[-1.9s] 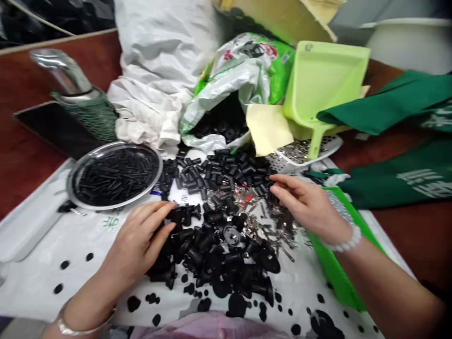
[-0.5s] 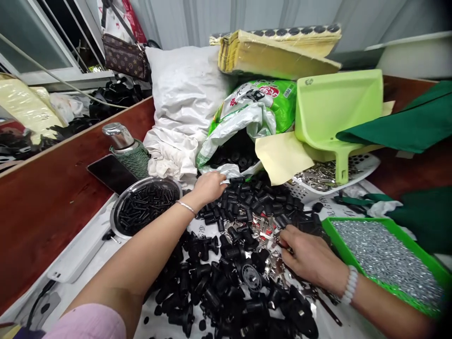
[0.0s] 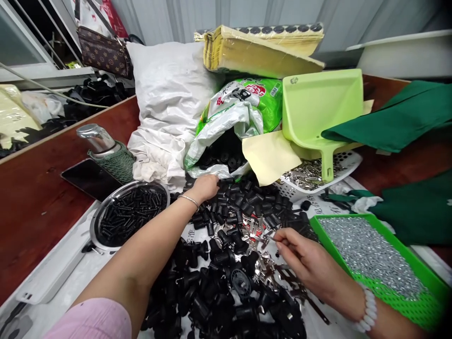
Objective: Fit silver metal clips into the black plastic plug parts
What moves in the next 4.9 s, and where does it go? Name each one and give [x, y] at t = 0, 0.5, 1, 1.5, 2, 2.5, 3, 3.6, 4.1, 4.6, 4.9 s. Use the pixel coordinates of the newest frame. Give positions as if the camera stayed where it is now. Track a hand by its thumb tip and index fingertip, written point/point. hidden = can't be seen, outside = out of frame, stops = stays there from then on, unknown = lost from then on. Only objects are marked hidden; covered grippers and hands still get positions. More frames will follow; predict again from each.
round black plastic plug cap: hidden [203, 219] [206, 275] [214, 297] [210, 300] [216, 292] [218, 303] [215, 305] [220, 311] [224, 313] [223, 325]
silver metal clip: [270, 234] [246, 241] [222, 281] [221, 301] [219, 299] [222, 297] hidden hidden [225, 312] [229, 312] [228, 321]
left hand: [223, 183]/[221, 180] [198, 213]/[210, 218] [212, 295]/[209, 251] [217, 328]/[222, 263] [215, 322]/[222, 283] [222, 319]/[222, 276] [221, 327]/[233, 286] [213, 299]/[227, 298] [219, 310]/[224, 324] [223, 316]/[233, 328] [222, 320]/[233, 334]
right hand: [279, 243]/[277, 250] [257, 246]/[250, 246] [241, 285]/[232, 282] [239, 315]/[225, 306] [230, 299]/[220, 300] [227, 295]/[221, 301] [226, 303]/[224, 307] [223, 321]/[207, 294] [222, 337]/[212, 300] outside/[214, 299] outside/[213, 308]

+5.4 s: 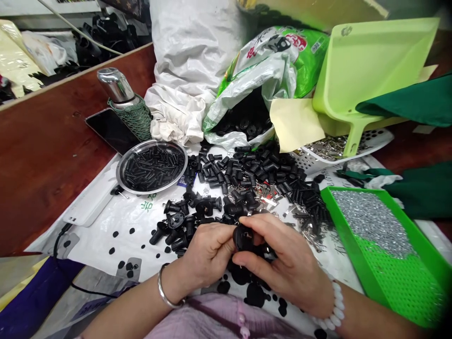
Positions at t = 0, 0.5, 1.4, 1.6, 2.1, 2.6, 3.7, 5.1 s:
round black plastic plug cap: [243, 237] [244, 240] [293, 221] [288, 221] [248, 241] [242, 243] [235, 253] [238, 258]
silver metal clip: [248, 235] [249, 240] [282, 217] [277, 215] hidden hidden hidden hidden
black plastic plug sleeve: hidden hidden hidden [204, 186] [231, 234] [231, 244] [226, 253] [228, 253]
left hand: [240, 239]/[239, 253] [236, 241]/[235, 253] [190, 179]/[191, 177] [204, 189]/[208, 182] [230, 240]/[238, 229] [235, 254]/[239, 249] [234, 261]/[236, 259] [227, 260]/[238, 252]
right hand: [241, 257]/[241, 224] [255, 245]/[248, 242] [303, 225]/[301, 224] [297, 225]/[296, 224] [263, 249]/[255, 245] [256, 245]/[247, 245] [255, 266]/[233, 235] [237, 269]/[228, 239]

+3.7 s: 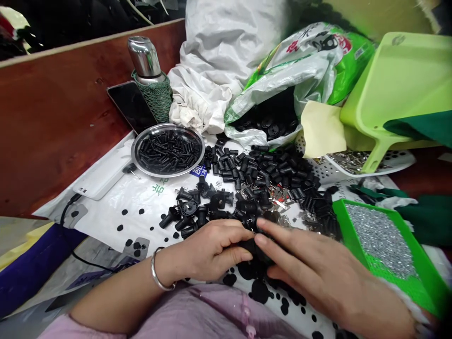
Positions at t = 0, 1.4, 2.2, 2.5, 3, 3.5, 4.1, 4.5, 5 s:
silver metal clip: hidden hidden hidden hidden hidden [323, 221] [322, 238] [326, 246] [285, 239]
left hand: [255, 256]/[254, 254] [245, 254]/[256, 247] [219, 207]/[225, 192] [206, 187]/[212, 175] [211, 155]/[212, 151] [228, 151]/[228, 146] [257, 150]/[252, 145] [256, 142]/[254, 140] [254, 228]/[264, 213]
right hand: [278, 264]/[260, 230] [262, 264]/[251, 233] [326, 215]/[318, 212] [307, 216]/[301, 222] [326, 225]/[313, 215] [338, 229]/[321, 226] [341, 247]/[332, 239] [344, 252]/[338, 243] [306, 245]/[298, 243]

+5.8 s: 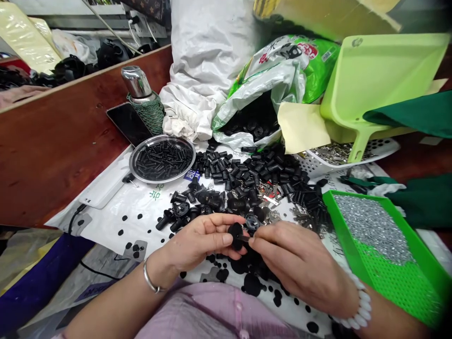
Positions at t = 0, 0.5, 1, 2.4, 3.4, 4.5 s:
round black plastic plug cap: [236, 235] [237, 241] [235, 240] [238, 249] [298, 226] [253, 233]
silver metal clip: [245, 239] [242, 240] [239, 241] [245, 248] [284, 220] hidden
left hand: [236, 241]/[245, 221] [239, 228]/[244, 235] [226, 240]/[223, 255] [229, 246]/[233, 258] [204, 167]/[205, 169] [244, 241]/[251, 240]
right hand: [266, 249]/[249, 247] [252, 245]/[240, 245] [241, 253]/[231, 233] [254, 248]/[245, 244] [307, 227]/[300, 225] [268, 247]/[250, 222]

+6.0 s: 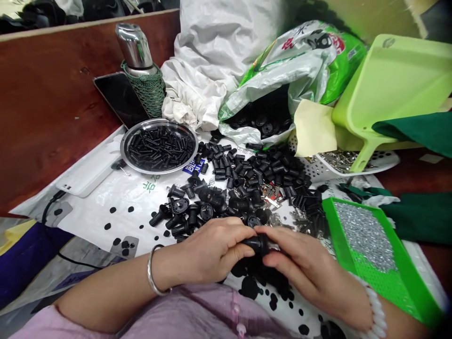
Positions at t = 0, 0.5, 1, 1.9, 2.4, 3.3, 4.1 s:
round black plastic plug cap: [263, 246] [267, 259] [257, 232] [253, 229] [258, 241] [254, 237] hidden
black plastic plug sleeve: [251, 245] [254, 256] hidden hidden [246, 239] [244, 236] hidden
left hand: [253, 249]/[260, 244] [259, 262]/[262, 265] [245, 235]/[255, 224] [243, 230]/[253, 218] [249, 244]/[254, 239] [245, 243]/[252, 228] [197, 194]/[205, 180]
right hand: [268, 252]/[256, 238] [283, 264]/[262, 234] [257, 230]/[260, 259] [255, 211]/[255, 260] [280, 248]/[259, 230] [258, 233]/[268, 255] [317, 208]/[315, 218]

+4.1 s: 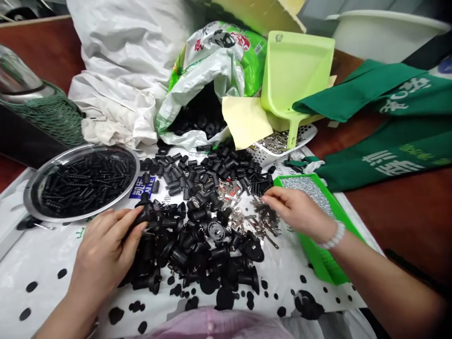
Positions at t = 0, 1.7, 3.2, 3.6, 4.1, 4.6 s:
silver metal clip: hidden [234, 234] hidden [232, 240] [224, 248] [221, 255]
round black plastic plug cap: hidden hidden [204, 181] [212, 236] [210, 245] [204, 262]
left hand: [142, 225]/[145, 207] [239, 237]/[245, 232] [202, 176]/[205, 174] [214, 238]/[217, 219] [206, 249]/[215, 229] [196, 257]/[213, 241]
right hand: [263, 196]/[265, 204] [242, 241]/[235, 243] unknown

